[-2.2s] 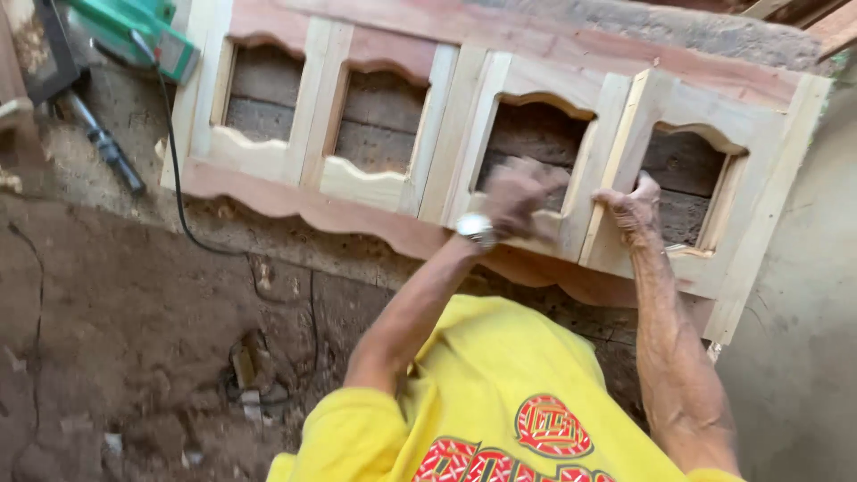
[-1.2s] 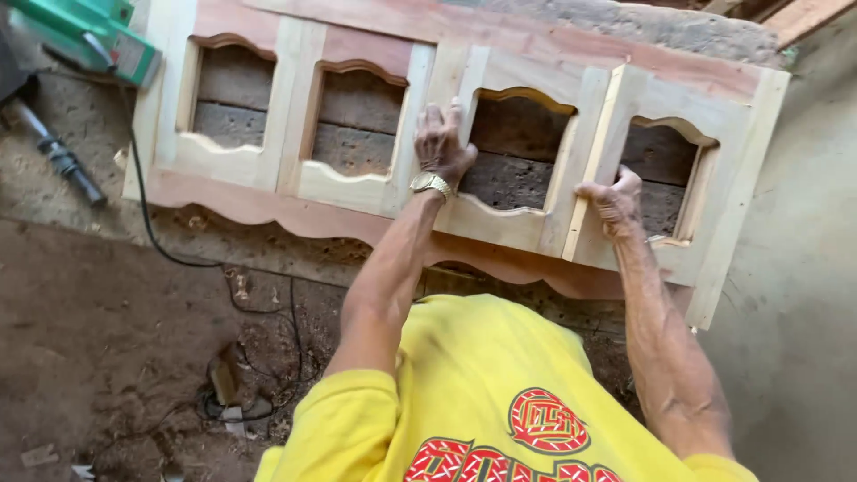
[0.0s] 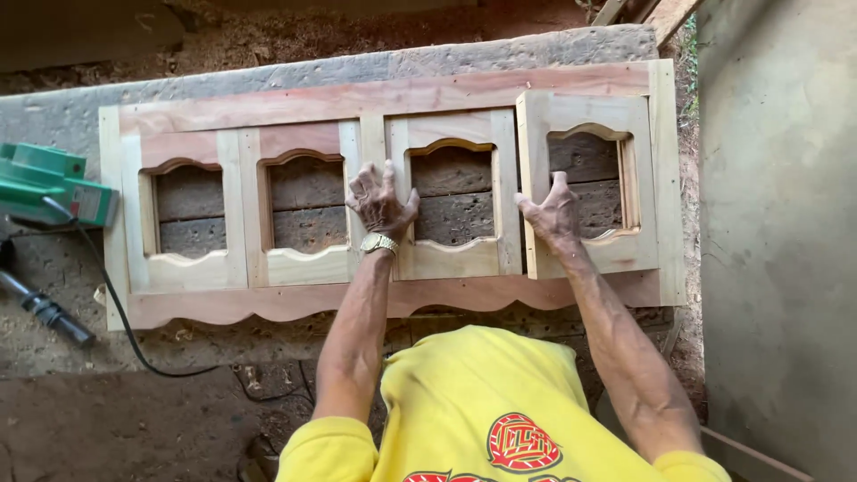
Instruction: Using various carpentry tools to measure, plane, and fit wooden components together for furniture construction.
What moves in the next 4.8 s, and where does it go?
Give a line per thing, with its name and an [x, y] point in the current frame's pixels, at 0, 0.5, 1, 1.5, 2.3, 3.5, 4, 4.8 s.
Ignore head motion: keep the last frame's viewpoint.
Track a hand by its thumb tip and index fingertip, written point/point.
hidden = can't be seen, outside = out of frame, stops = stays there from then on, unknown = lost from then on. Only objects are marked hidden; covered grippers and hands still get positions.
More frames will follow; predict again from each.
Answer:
left hand: [412, 191]/[390, 160] [411, 190]/[397, 166] [411, 191]/[396, 165] [411, 192]/[396, 166] [414, 210]/[394, 181] [95, 307]/[84, 311] [48, 301]/[46, 315] [132, 248]/[126, 241]
right hand: [517, 197]/[547, 176] [506, 197]/[534, 172] [502, 195]/[532, 170] [501, 194]/[531, 172] [497, 197]/[520, 194] unknown

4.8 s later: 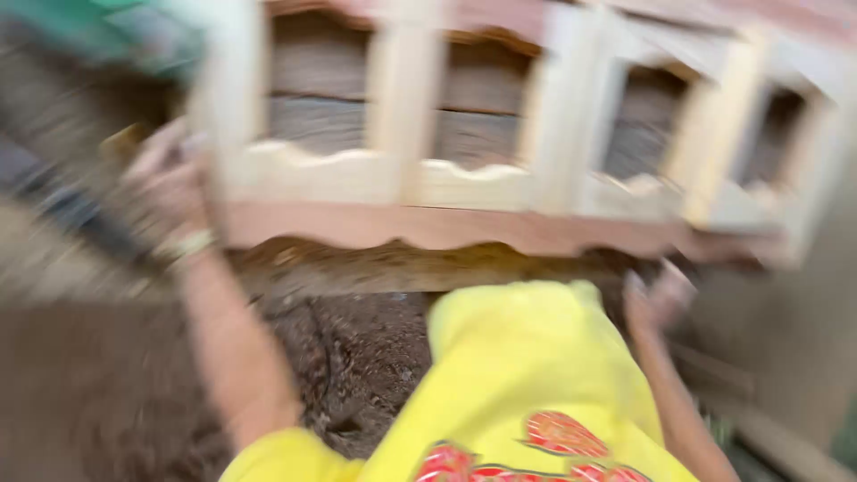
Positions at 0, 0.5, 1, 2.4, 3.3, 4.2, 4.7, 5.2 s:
small wooden cabinet door frame: [769, 141] [769, 141] [769, 141] [775, 159] outside [856, 207] [844, 214] outside
left hand: [193, 139]/[181, 126] [217, 147]/[214, 182] [560, 290]/[540, 281] [748, 175]/[725, 175] outside [818, 229]/[798, 198] [733, 196]/[701, 189] [816, 257]/[819, 184]
right hand: [637, 275]/[663, 262] [596, 270]/[595, 276] [717, 298]/[715, 289] [805, 190]/[816, 179] [856, 185]/outside outside outside outside

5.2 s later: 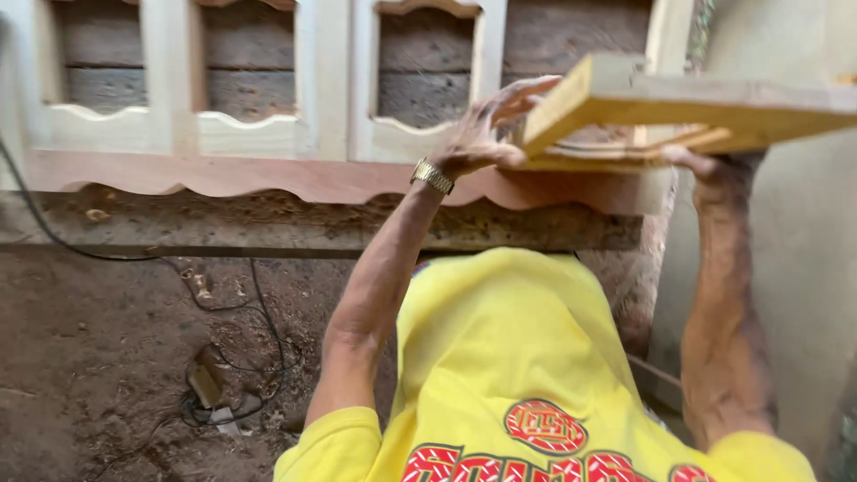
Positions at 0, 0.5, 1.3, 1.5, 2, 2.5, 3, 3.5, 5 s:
small wooden cabinet door frame: [656, 127] [627, 107] [654, 111] [648, 110] [652, 56] [639, 26] [663, 0] [675, 17] [233, 302]
marker pen: hidden hidden hidden hidden [805, 30] outside [803, 0] [835, 45] hidden
left hand: [530, 157]/[549, 80] [582, 118]/[563, 116] [584, 137]/[573, 107] [578, 143]/[574, 121] [562, 22]/[568, 26] [520, 6]/outside outside outside [281, 335]/[200, 340]
right hand: [680, 156]/[735, 116] [673, 135]/[690, 130] [672, 131]/[703, 113] [678, 135]/[716, 114] [742, 58]/[775, 17] [740, 10]/outside [742, 17]/[699, 22] [767, 45]/[730, 58] [489, 126]/[486, 121]

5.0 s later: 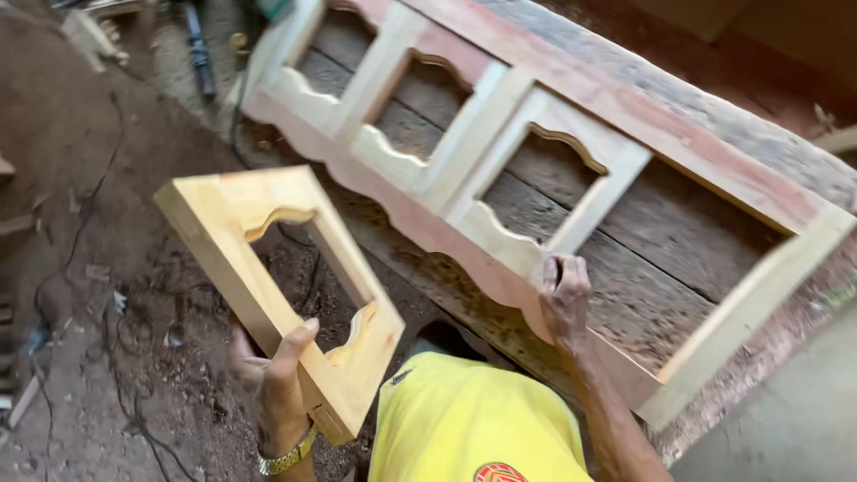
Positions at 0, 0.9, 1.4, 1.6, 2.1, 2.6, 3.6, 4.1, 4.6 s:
small wooden cabinet door frame: [295, 284] [115, 212] [110, 146] [114, 110] [120, 85] [102, 80] [157, 92] stops
green electric planer: [272, 7] [272, 7] [272, 7] outside outside [170, 100] [180, 118] [168, 122] [156, 109]
left hand: [306, 324]/[263, 292] [117, 200]/[95, 195] [116, 141]/[88, 137] [115, 105]/[107, 107] [108, 66]/[109, 81] [70, 50]/[78, 70] [205, 143]/[167, 117] [202, 121]/[187, 119] [196, 120]/[178, 107]
right hand: [549, 262]/[550, 256] [334, 246]/[336, 229] outside outside outside [150, 61]/[170, 91] [160, 147]/[166, 131] [148, 144]/[148, 133] [136, 129]/[134, 118]

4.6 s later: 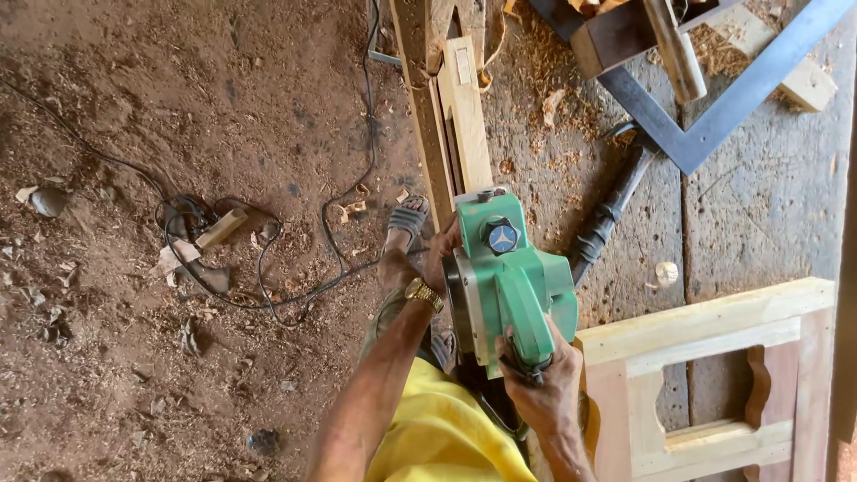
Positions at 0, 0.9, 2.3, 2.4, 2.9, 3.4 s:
small wooden cabinet door frame: [465, 141] [477, 213] [465, 138] [465, 133] [477, 216] [475, 163]
green electric planer: [509, 284] [474, 49] [509, 245] [508, 233] [479, 34] [571, 363]
left hand: [489, 255]/[479, 208] [484, 271]/[461, 228] [469, 244]/[471, 241] [472, 247]/[471, 243] [490, 258]/[484, 219] [440, 232]/[430, 186]
right hand: [498, 350]/[509, 332] [468, 110]/[473, 91] [490, 315]/[508, 294] [488, 300]/[505, 281] [453, 84]/[474, 80] [552, 424]/[569, 407]

